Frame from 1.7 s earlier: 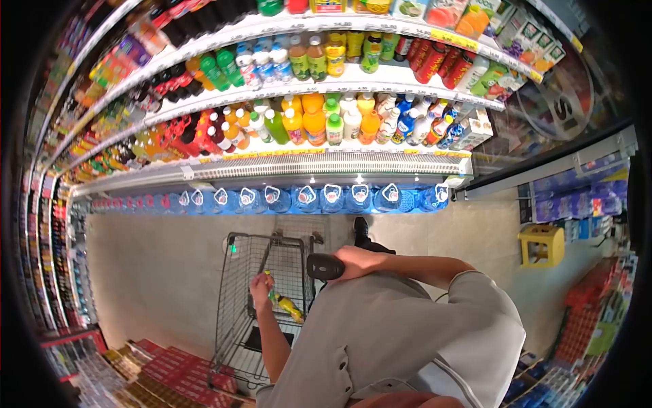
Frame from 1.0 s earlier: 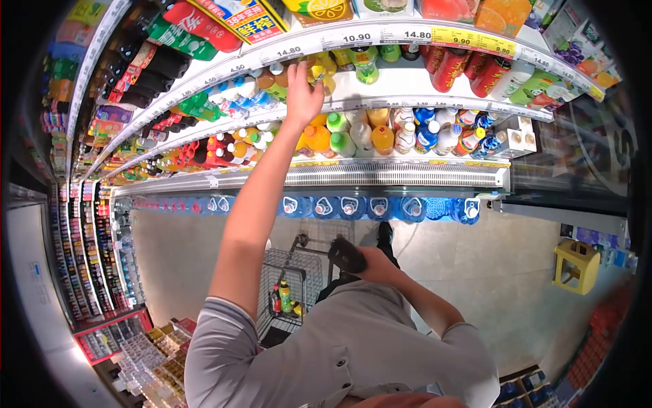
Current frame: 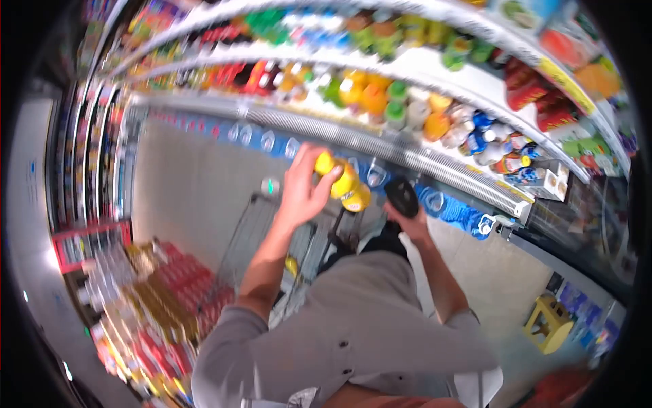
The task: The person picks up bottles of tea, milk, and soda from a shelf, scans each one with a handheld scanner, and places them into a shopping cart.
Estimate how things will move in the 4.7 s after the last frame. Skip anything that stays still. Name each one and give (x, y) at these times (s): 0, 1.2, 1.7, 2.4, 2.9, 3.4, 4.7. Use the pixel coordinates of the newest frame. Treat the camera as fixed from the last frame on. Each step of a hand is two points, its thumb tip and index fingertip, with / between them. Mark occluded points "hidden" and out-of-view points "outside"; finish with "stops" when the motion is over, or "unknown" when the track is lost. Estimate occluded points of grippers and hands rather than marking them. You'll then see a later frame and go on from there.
black handheld barcode scanner: (402, 197) (241, 279) (244, 292) (258, 298) (256, 283) (263, 287) (316, 258)
yellow drink bottle with yellow cap: (343, 182) (199, 304) (198, 313) (220, 290) (255, 279) (296, 266) (293, 251)
left hand: (337, 169)/(328, 154) (192, 299)/(196, 280) (191, 302)/(198, 297) (209, 276)/(223, 276) (249, 272)/(255, 266) (297, 268)/(294, 260) (274, 185)/(275, 185)
right hand: (386, 208)/(389, 201) (244, 295)/(236, 282) (250, 305)/(242, 296) (266, 305)/(256, 296) (259, 297)/(260, 289) (259, 300)/(267, 292) (318, 277)/(320, 260)

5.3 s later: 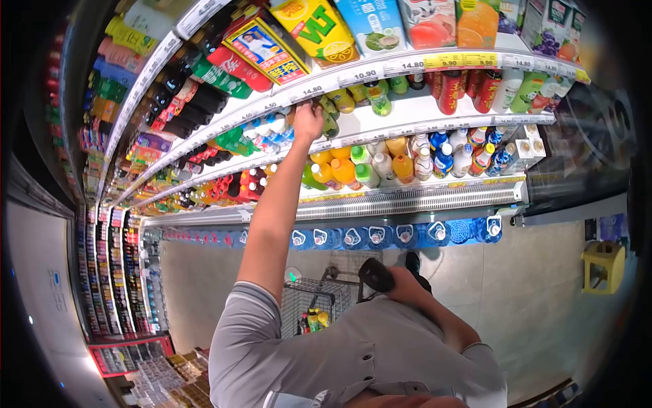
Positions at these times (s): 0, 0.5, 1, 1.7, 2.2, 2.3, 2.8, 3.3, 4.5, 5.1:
black handheld barcode scanner: (376, 275) (381, 260) (340, 278) (278, 339) (282, 351) (282, 354) (284, 361) (283, 358) (296, 356) (308, 331)
green-label tea bottle with white cap: (326, 122) (324, 147) (285, 303) (256, 342) (263, 358) (262, 361) (263, 366) (270, 362) (333, 333) (324, 338)
left hand: (320, 110)/(313, 110) (308, 156)/(304, 151) (249, 312)/(245, 309) (232, 361)/(238, 339) (247, 378)/(249, 357) (250, 380)/(251, 360) (255, 382)/(253, 365) (259, 375)/(259, 362) (341, 337)/(340, 337) (303, 318)/(306, 318)
right hand: (379, 291)/(377, 276) (373, 277)/(375, 266) (331, 294)/(326, 271) (278, 353)/(268, 338) (290, 362)/(285, 355) (291, 365)/(287, 357) (291, 370)/(291, 363) (290, 367)/(289, 360) (297, 365)/(299, 356) (312, 342)/(309, 331)

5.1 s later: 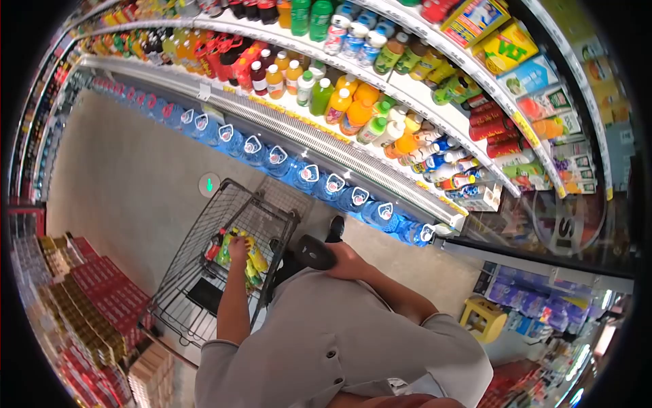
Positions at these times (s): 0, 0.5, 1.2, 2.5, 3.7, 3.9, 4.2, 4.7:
black handheld barcode scanner: (316, 253) (368, 220) (414, 214) (347, 227) (259, 316) (257, 315) (259, 314) (293, 306)
green-label tea bottle with white cap: (390, 54) (390, 54) (399, 60) (282, 250) (192, 301) (193, 298) (195, 299) (234, 283)
left hand: (243, 236)/(245, 237) (346, 118)/(341, 112) (415, 57)/(410, 47) (222, 264)/(217, 251) (176, 302)/(184, 289) (177, 299)/(186, 286) (180, 297)/(190, 285) (228, 276)/(223, 277)
right hand: (320, 268)/(317, 253) (370, 235)/(368, 223) (411, 224)/(410, 216) (328, 255)/(318, 223) (263, 331)/(266, 325) (260, 329)/(265, 325) (262, 327)/(268, 324) (290, 322)/(297, 314)

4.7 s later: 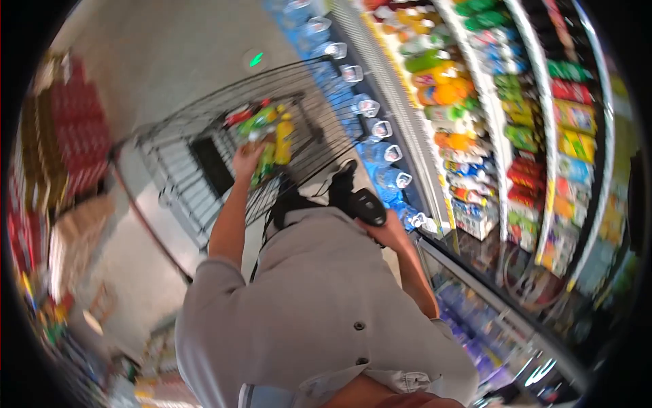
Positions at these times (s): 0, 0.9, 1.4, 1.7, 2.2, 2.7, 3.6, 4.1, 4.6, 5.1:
black handheld barcode scanner: (368, 207) (367, 212) (373, 203) (409, 198) (418, 173) (390, 139) (438, 137) (461, 152) (477, 145) (493, 108)
wire shopping cart: (239, 153) (241, 142) (235, 137) (231, 127) (218, 115) stops
green-label tea bottle with white cap: (262, 158) (264, 138) stops
white and blue bottle with blue cap: (505, 66) (505, 66) (505, 66) (505, 66) (505, 66) (505, 66) (505, 66) (504, 71) (510, 88) (492, 76)
left hand: (263, 147)/(248, 146) (324, 178)/(322, 165) (311, 156)/(307, 149) (300, 157)/(281, 138) (292, 143)/(271, 130) (308, 133)/(288, 113) (480, 77)/(485, 68) (519, 79)/(523, 71) (529, 87)/(537, 82) (521, 70)/(528, 56)
right hand: (357, 222)/(363, 217) (357, 228)/(361, 215) (371, 220)/(372, 206) (406, 214)/(405, 201) (417, 187)/(418, 177) (389, 155)/(392, 140) (435, 147)/(437, 139) (459, 158)/(461, 152) (473, 143)/(474, 137) (485, 106)/(485, 89)

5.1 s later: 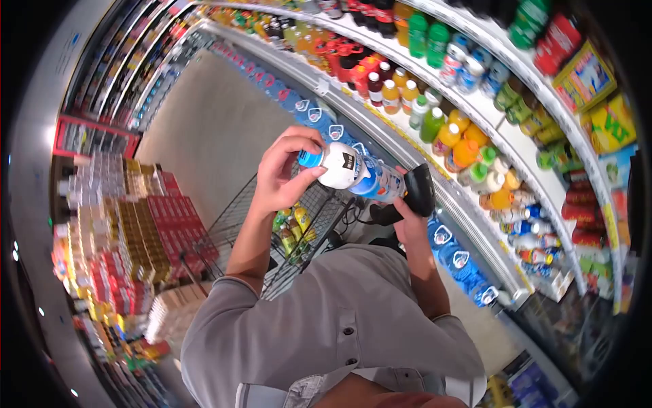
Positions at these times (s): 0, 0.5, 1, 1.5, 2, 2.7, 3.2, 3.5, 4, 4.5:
black handheld barcode scanner: (419, 190) (288, 239) (273, 247) (272, 244) (298, 237) (398, 254) (444, 265) (451, 260) (453, 259) (423, 242)
white and blue bottle with blue cap: (357, 172) (254, 194) (234, 204) (250, 208) (268, 213) (445, 127) (492, 93) stops
left hand: (322, 170)/(311, 146) (208, 199)/(226, 182) (197, 198)/(217, 193) (220, 195)/(238, 197) (252, 192)/(264, 197) (456, 129)/(456, 112) (503, 99)/(495, 84) (500, 86)/(493, 71) (500, 80)/(499, 69) (427, 142)/(430, 133)
right hand: (392, 200)/(402, 170) (281, 228)/(271, 215) (278, 252)/(266, 236) (282, 249)/(272, 239) (309, 248)/(306, 237) (398, 271)/(403, 259) (441, 280)/(447, 269) (448, 274)/(454, 263) (449, 271)/(456, 261) (424, 255)/(428, 244)

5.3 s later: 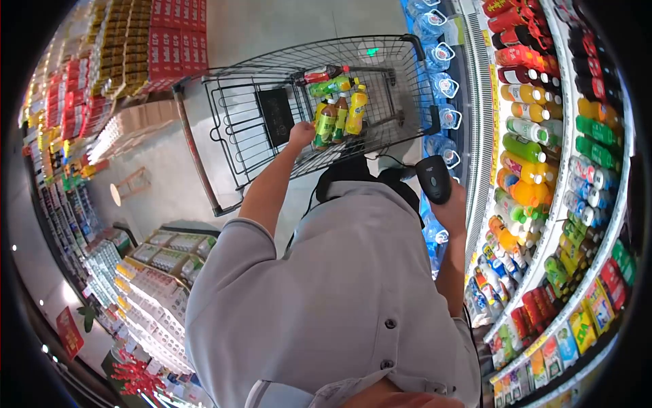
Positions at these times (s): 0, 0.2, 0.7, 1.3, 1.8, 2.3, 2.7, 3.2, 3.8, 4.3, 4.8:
black handheld barcode scanner: (433, 178) (420, 163) (413, 185) (405, 196) (432, 259) (454, 301) (461, 300) (474, 300) (471, 293) stops
green-label tea bottle with white cap: (326, 123) (326, 123) (327, 124) (315, 108) (428, 173) (483, 249) (502, 262) (552, 253) (578, 246) (579, 242) (581, 257)
left hand: (313, 131)/(312, 128) (320, 121)/(317, 116) (337, 109)/(325, 107) (294, 83)/(312, 81) (436, 133)/(448, 144) (506, 235)/(505, 231) (523, 253)/(522, 245) (566, 255)/(568, 249) (580, 257)/(588, 248) (584, 252)/(594, 245) (476, 192)/(496, 182)
right hand: (432, 192)/(437, 174) (419, 175)/(420, 156) (407, 190)/(412, 183) (402, 205)/(410, 195) (422, 270)/(428, 262) (443, 305)/(445, 300) (452, 302)/(451, 300) (469, 299)/(467, 298) (467, 290)/(469, 288) (473, 291)/(470, 292) (466, 292)/(469, 289)

